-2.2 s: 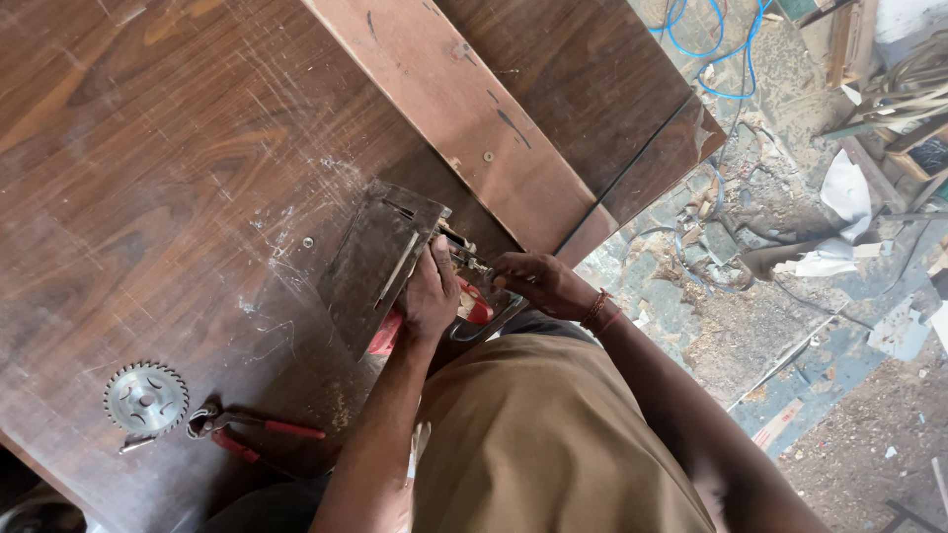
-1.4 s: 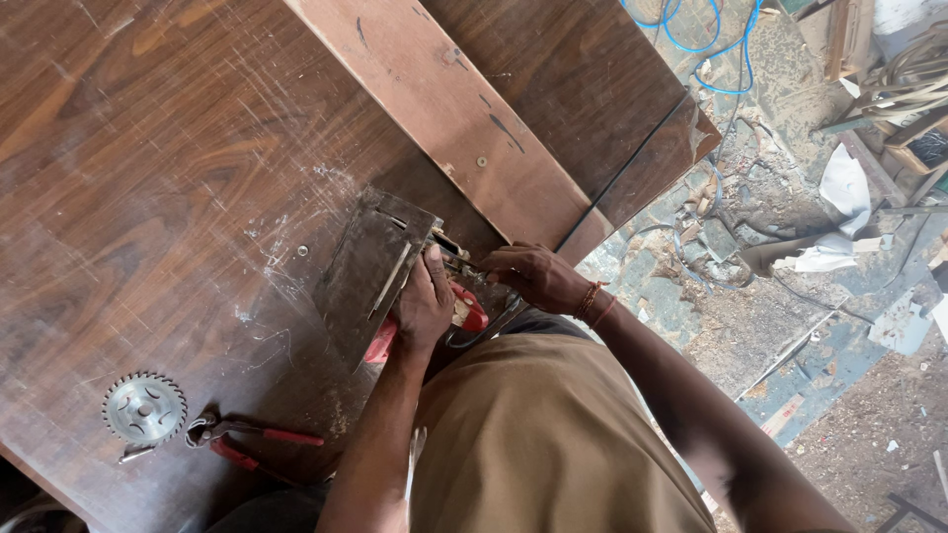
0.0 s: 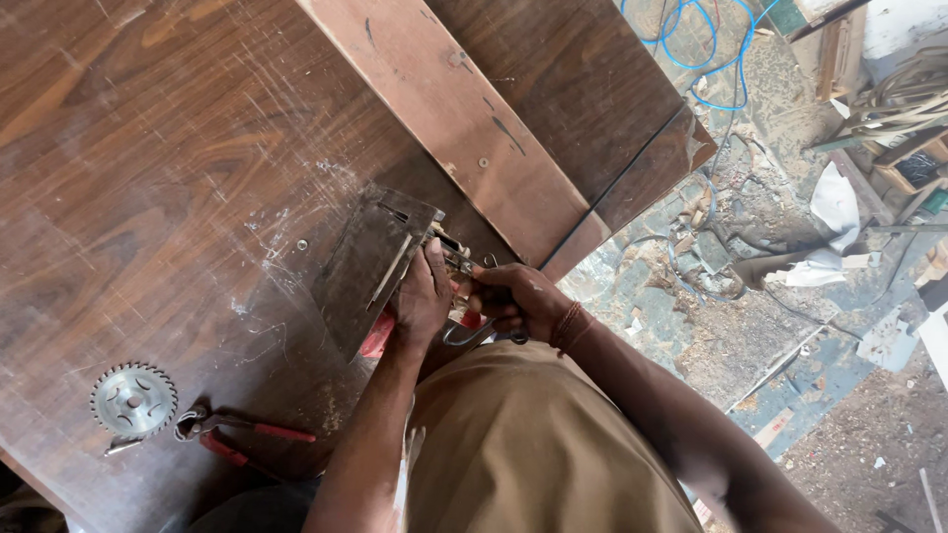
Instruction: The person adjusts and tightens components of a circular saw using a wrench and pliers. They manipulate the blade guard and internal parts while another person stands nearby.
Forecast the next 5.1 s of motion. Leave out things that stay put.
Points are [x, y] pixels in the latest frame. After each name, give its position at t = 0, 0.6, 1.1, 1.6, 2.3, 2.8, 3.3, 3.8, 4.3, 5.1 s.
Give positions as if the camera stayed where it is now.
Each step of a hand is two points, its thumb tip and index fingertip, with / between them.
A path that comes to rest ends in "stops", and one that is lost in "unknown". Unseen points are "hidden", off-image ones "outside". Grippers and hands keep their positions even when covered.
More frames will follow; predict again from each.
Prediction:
flat metal wrench: [493, 295] [493, 292] [499, 289] [481, 261] [482, 260] [480, 255] [481, 262] [489, 270] [498, 284] [490, 275]
right hand: [482, 271]/[471, 295] [477, 266]/[481, 295] [496, 295]/[491, 283] [494, 271]/[475, 265] [492, 268]/[475, 265] [497, 267]/[470, 270] [486, 282]/[474, 266] [488, 280]/[479, 266] [484, 289]/[482, 270] [479, 292]/[486, 280]

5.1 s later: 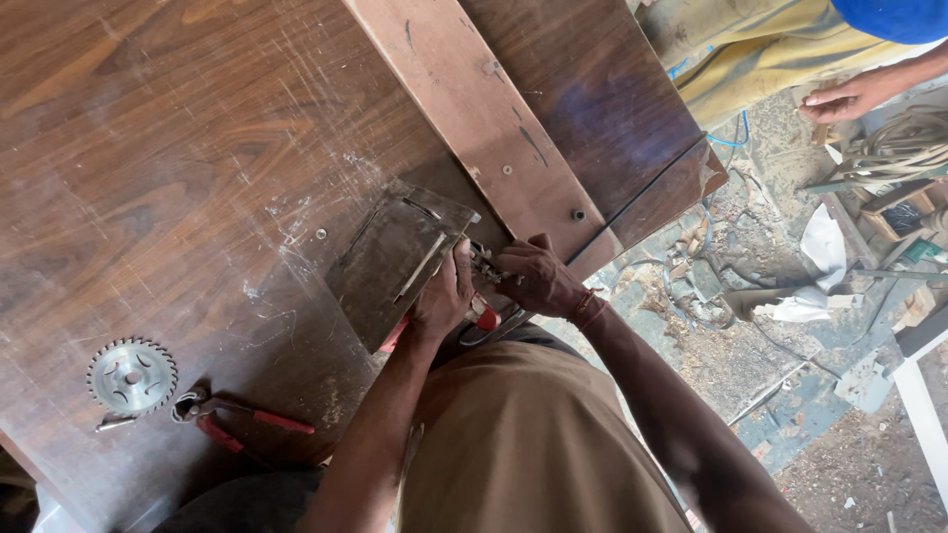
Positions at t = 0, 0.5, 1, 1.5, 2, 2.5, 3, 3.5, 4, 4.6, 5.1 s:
red circular saw with metal base plate: [409, 268] [406, 267] [401, 268] [416, 259] [416, 267] [413, 269] [408, 265] [410, 282] [422, 310] [442, 305] [446, 316]
red-handled pliers: [221, 416] [221, 416] [221, 416] [221, 416] [221, 416] [221, 416] [234, 400] [402, 437] [537, 390] [564, 370] [549, 353]
flat metal wrench: [505, 275] [514, 279] [506, 268] [522, 268] [526, 296] [518, 292] [515, 289] [520, 285] [508, 301] [533, 301] [545, 306]
left hand: [466, 243]/[460, 233] [464, 242]/[463, 242] [459, 239]/[459, 247] [484, 250]/[473, 247] [491, 290]/[475, 266] [388, 398]/[408, 375] [283, 395]/[276, 408] [456, 475]/[437, 449] [560, 400]/[556, 360] [568, 381]/[559, 337] [552, 358]/[552, 347]
right hand: [493, 292]/[500, 280] [501, 281]/[498, 300] [493, 272]/[484, 283] [508, 281]/[503, 282] [513, 273]/[511, 278] [500, 258]/[502, 280] [491, 254]/[494, 276] [483, 260]/[497, 279] [495, 284]/[499, 296] [506, 290]/[512, 296] [515, 292]/[525, 301]

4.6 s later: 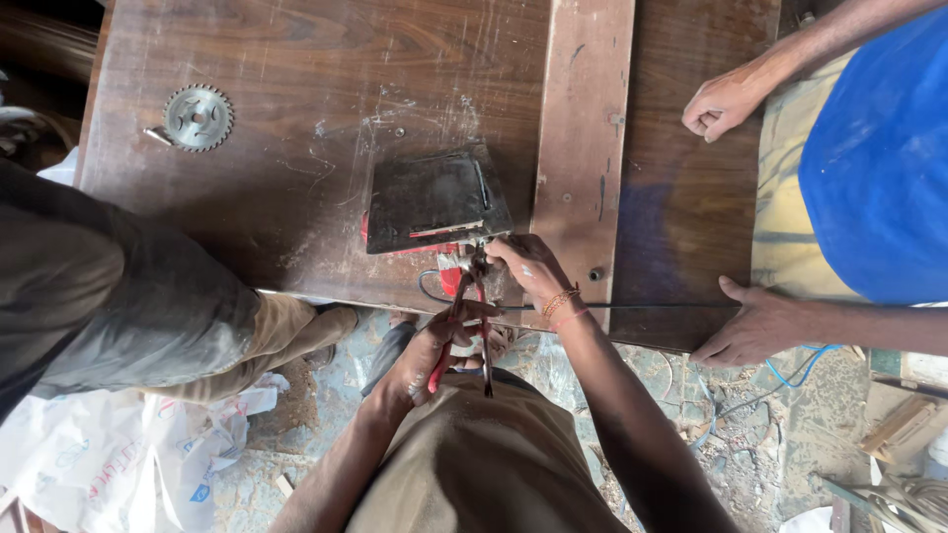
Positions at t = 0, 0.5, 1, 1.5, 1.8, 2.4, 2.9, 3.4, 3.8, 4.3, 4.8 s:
red-handled pliers: [470, 306] [474, 300] [480, 287] [482, 290] [466, 296] [469, 302] [474, 303] [473, 303] [472, 304] [476, 307] [378, 334]
flat metal wrench: [501, 277] [503, 288] [509, 310] [511, 276] [510, 262] [514, 272] [504, 265] [497, 255] [492, 251] [538, 264] [544, 266]
left hand: [465, 340]/[492, 312] [473, 325]/[480, 324] [463, 319]/[481, 305] [473, 307]/[484, 307] [467, 316]/[479, 318] [471, 319]/[481, 322] [474, 318]/[485, 323] [473, 318]/[483, 320] [472, 316]/[481, 323] [465, 313]/[485, 315] [354, 380]/[389, 324]
right hand: [490, 245]/[490, 260] [495, 252]/[494, 269] [496, 279]/[490, 288] [501, 260]/[491, 261] [489, 249]/[488, 255] [520, 281]/[512, 257] [508, 267]/[503, 251] [498, 256]/[510, 245] [509, 256]/[515, 248] [538, 272]/[551, 267] [509, 267]/[514, 260]

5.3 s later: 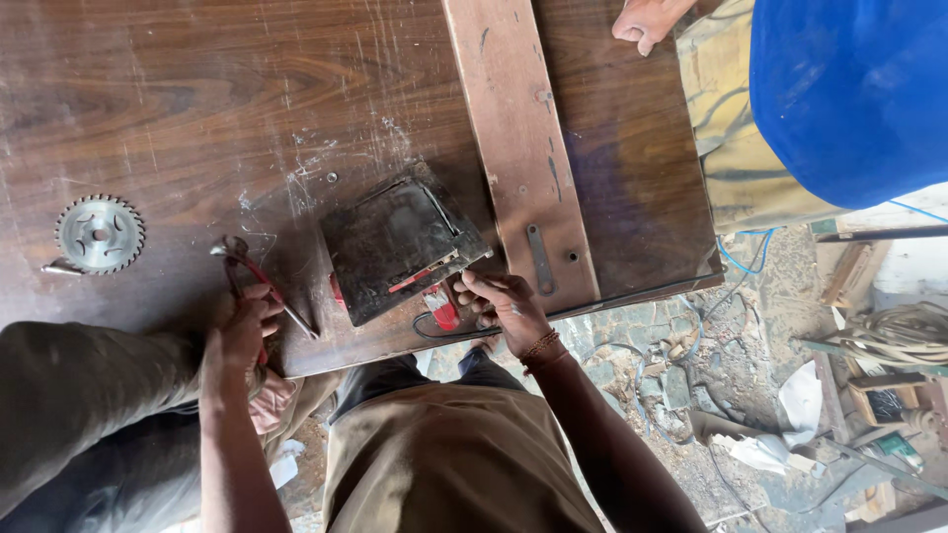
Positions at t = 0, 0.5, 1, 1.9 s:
red circular saw with metal base plate: [403, 250] [399, 234] [397, 231] [397, 238]
red-handled pliers: [258, 289] [285, 248] stops
left hand: [260, 299]/[270, 285] [452, 323]/[455, 302] [440, 313]/[448, 294] [434, 310]/[441, 302]
right hand: [468, 275]/[460, 287] [468, 279]/[477, 282] [495, 262]/[467, 271] [491, 253]/[459, 273]

